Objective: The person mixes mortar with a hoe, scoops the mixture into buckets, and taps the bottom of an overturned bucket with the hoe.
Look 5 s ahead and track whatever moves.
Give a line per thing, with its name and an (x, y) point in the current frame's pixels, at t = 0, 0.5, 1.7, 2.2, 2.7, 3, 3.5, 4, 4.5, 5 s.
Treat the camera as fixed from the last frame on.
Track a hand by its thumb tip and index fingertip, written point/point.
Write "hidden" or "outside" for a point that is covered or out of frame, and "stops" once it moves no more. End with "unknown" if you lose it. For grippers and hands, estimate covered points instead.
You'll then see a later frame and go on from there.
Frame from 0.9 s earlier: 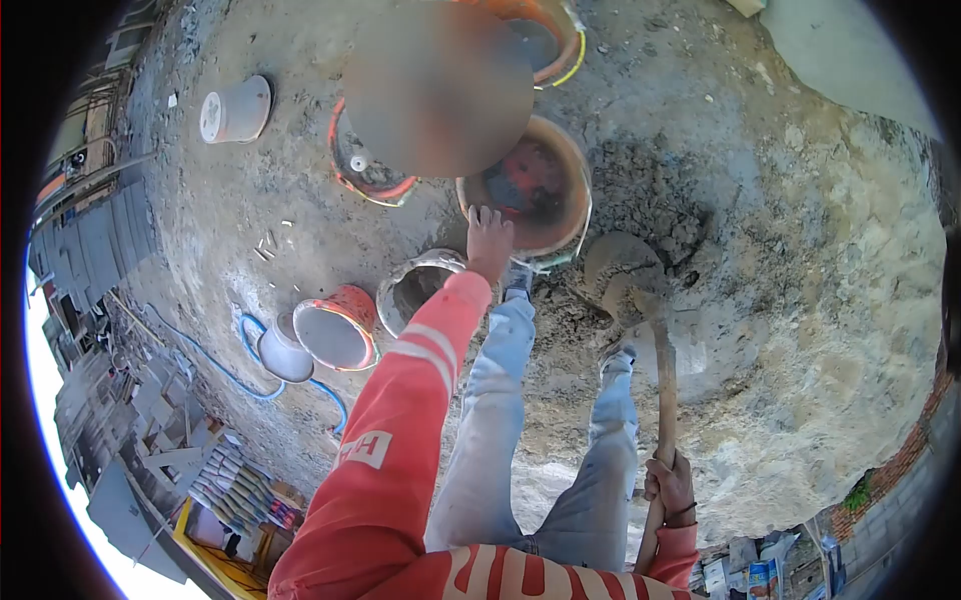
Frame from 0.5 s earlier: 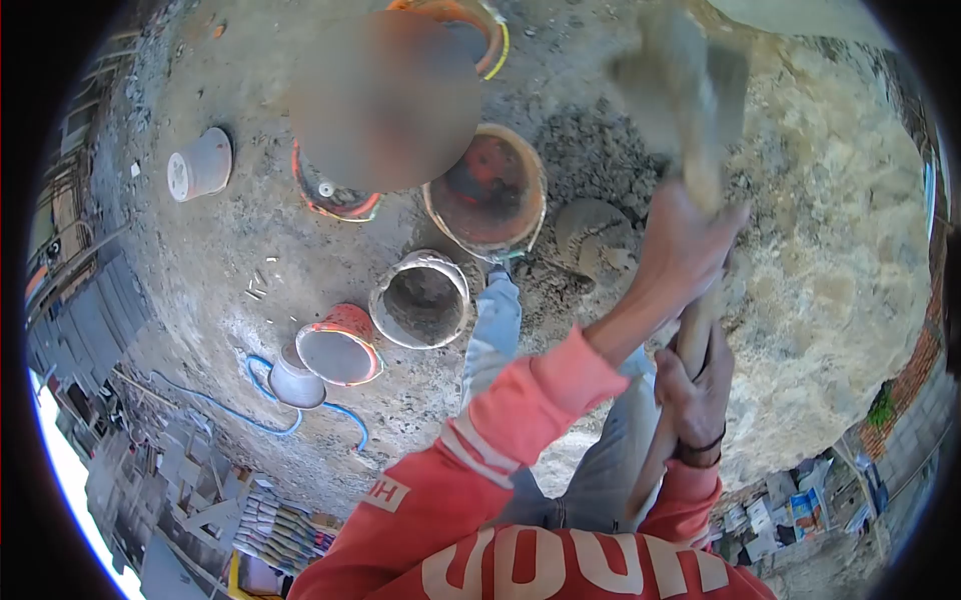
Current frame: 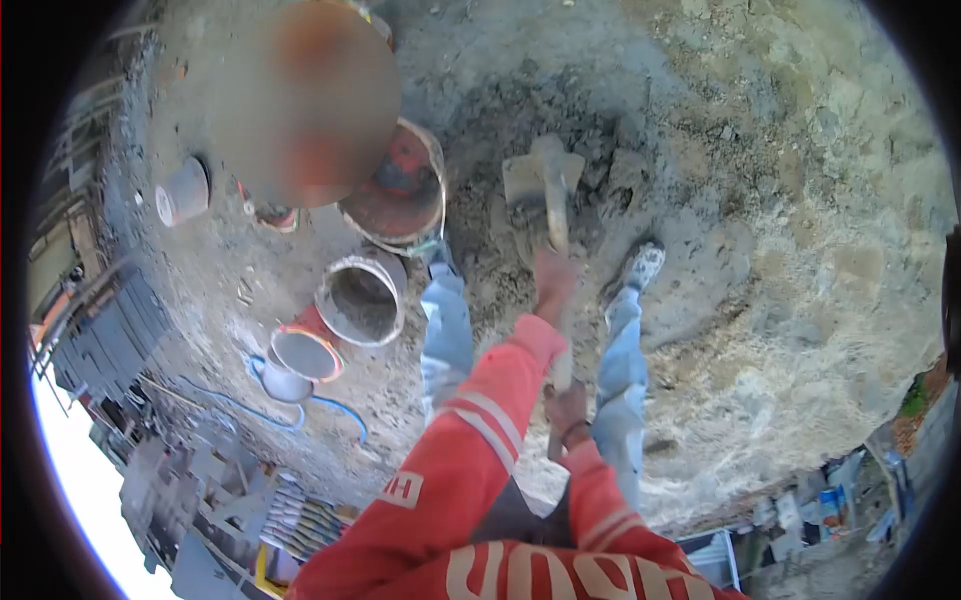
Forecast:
wooden-handled hoe: (557, 232) (568, 210) (535, 256) (510, 155) (530, 295) (512, 139) (535, 291) (545, 215) (515, 257) (497, 194)
left hand: (575, 258)/(564, 251) (621, 279)/(610, 272) (547, 269)/(538, 269) (557, 210)/(548, 207) (551, 328)/(542, 326) (550, 178)/(542, 175) (553, 327)/(545, 322) (561, 229)/(553, 233) (541, 272)/(535, 274) (501, 254)/(489, 237)
right hand: (544, 378)/(551, 376) (557, 407)/(569, 391) (524, 385)/(534, 376) (539, 345)/(545, 332) (527, 438)/(533, 432) (532, 320)/(540, 308) (526, 434)/(531, 425) (533, 347)/(546, 343) (525, 409)/(539, 398) (536, 353)/(546, 344)

